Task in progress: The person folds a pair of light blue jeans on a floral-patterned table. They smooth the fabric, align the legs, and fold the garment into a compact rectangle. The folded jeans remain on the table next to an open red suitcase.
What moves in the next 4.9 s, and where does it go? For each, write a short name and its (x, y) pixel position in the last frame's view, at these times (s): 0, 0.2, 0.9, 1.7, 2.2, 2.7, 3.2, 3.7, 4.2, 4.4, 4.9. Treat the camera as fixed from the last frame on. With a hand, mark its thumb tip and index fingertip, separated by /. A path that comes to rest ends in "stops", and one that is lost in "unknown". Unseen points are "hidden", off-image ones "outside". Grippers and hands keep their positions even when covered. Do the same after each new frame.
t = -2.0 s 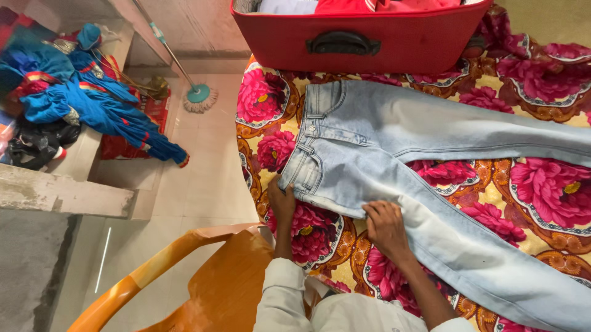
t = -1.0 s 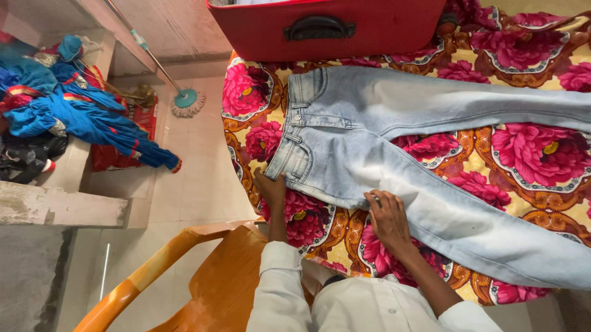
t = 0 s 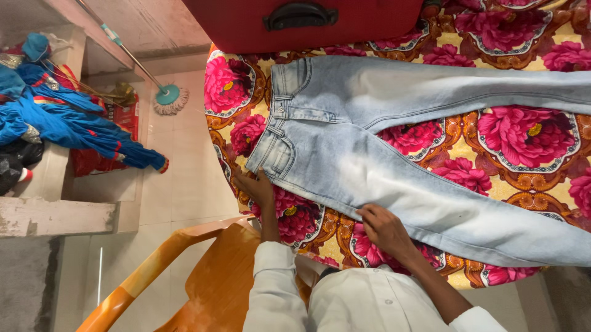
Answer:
light blue jeans: (362, 133) (362, 135) (363, 132) (378, 137) (399, 133) (381, 131) (374, 135) (362, 135) (363, 136) (365, 137) (362, 132)
left hand: (260, 169)/(238, 165) (285, 174)/(270, 162) (353, 187)/(342, 168) (354, 184)/(345, 166) (431, 210)/(436, 193) (393, 185)/(391, 167) (383, 186)/(375, 169) (364, 144)/(361, 128) (356, 154)/(354, 134) (354, 156)/(354, 135) (352, 158)/(355, 134)
right hand: (365, 223)/(359, 211) (374, 207)/(373, 190) (404, 211)/(417, 190) (468, 230)/(474, 224) (529, 244)/(538, 239) (453, 212)/(457, 197) (400, 161)/(404, 144) (382, 145)/(382, 146) (386, 127)/(389, 133) (395, 121)/(396, 124) (366, 136)/(400, 121)

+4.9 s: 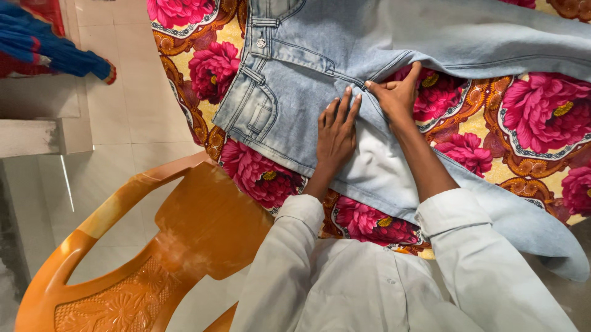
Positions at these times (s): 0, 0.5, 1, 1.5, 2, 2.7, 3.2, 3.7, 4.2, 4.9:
left hand: (349, 125)/(358, 95) (349, 124)/(359, 97) (352, 126)/(360, 97) (355, 125)/(357, 96) (324, 121)/(318, 95) (300, 120)/(279, 97) (298, 122)/(276, 99) (297, 123)/(275, 101) stops
right hand: (369, 86)/(417, 65) (373, 80)/(426, 55) (379, 84)/(414, 71) (379, 99)/(394, 88) (365, 149)/(369, 124) (367, 150)/(373, 123) (368, 149)/(373, 122) (362, 151)/(371, 122) (374, 144)/(389, 122) (359, 121)/(368, 93)

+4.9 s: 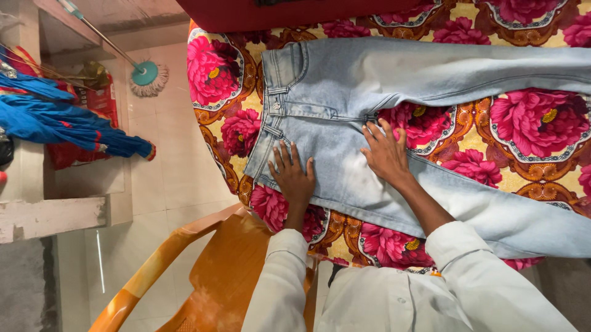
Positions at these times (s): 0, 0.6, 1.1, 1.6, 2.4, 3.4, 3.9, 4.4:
right hand: (362, 151)/(365, 128) (357, 147)/(367, 122) (358, 145)/(368, 120) (360, 147)/(365, 120) (355, 143)/(365, 118) (398, 150)/(398, 139) (404, 147)/(416, 143) (420, 158)/(429, 155)

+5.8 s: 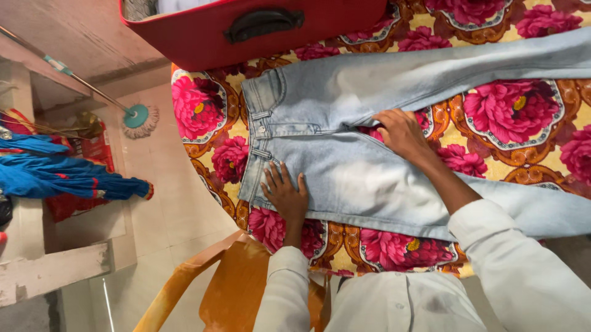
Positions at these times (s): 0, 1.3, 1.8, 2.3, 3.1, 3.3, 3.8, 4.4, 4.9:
light blue jeans: (347, 132) (360, 128) (357, 127) (357, 131) (354, 133) (358, 129) (359, 126) (360, 127) (354, 127)
left hand: (300, 174)/(280, 163) (385, 222)/(390, 213) (384, 230)/(387, 219) (365, 232)/(365, 215) (403, 230)/(406, 222) (419, 228)/(425, 220) (421, 232)/(425, 226) (425, 234)/(436, 228) (437, 233)/(443, 227)
right hand: (379, 130)/(375, 117) (417, 158)/(420, 156) (415, 159)/(416, 149) (381, 209)/(370, 196) (425, 191)/(423, 180) (441, 167)/(440, 156) (433, 164)/(437, 159) (437, 167)/(442, 161) (452, 172)/(454, 167)

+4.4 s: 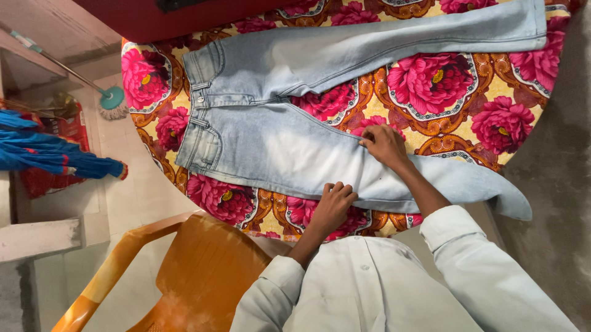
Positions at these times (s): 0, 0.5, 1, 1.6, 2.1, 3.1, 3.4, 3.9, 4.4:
light blue jeans: (284, 104) (280, 104) (285, 103) (285, 103) (285, 104) (290, 101) (292, 102) (302, 100) (299, 100)
left hand: (344, 205)/(353, 199) (355, 203)/(361, 199) (365, 212)/(378, 198) (374, 210)/(390, 201) (384, 213)/(393, 206) (398, 203)/(410, 196) (399, 205)/(410, 194) (403, 206)/(411, 193) (404, 206)/(414, 195)
right hand: (361, 143)/(366, 137) (375, 147)/(378, 142) (390, 156)/(393, 149) (398, 155)/(397, 150) (398, 157)/(400, 150) (450, 177)/(448, 161) (457, 168)/(447, 159) (481, 207)/(465, 166) (472, 189)/(462, 158)

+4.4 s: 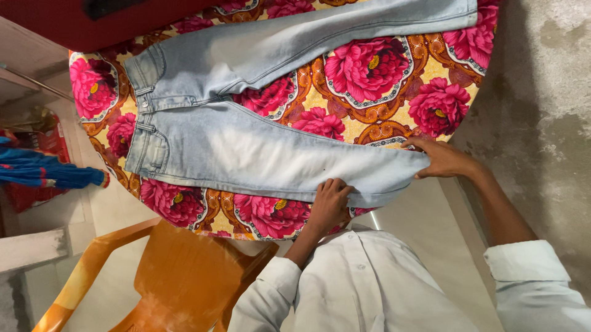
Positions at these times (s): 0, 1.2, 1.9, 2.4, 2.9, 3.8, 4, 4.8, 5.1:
left hand: (346, 201)/(353, 189) (347, 200)/(354, 182) (333, 180)/(325, 156) (339, 181)/(332, 154) (387, 190)/(391, 162) (325, 166)/(314, 143) (294, 158)/(280, 138) (213, 115)/(196, 100) (207, 119)/(193, 105)
right hand: (415, 178)/(405, 147) (371, 160)/(359, 144) (331, 174)/(333, 149) (379, 169)/(387, 150) (415, 165)/(429, 150) (361, 163)/(362, 154) (340, 160)/(339, 151) (317, 166)/(320, 157) (311, 163)/(313, 154)

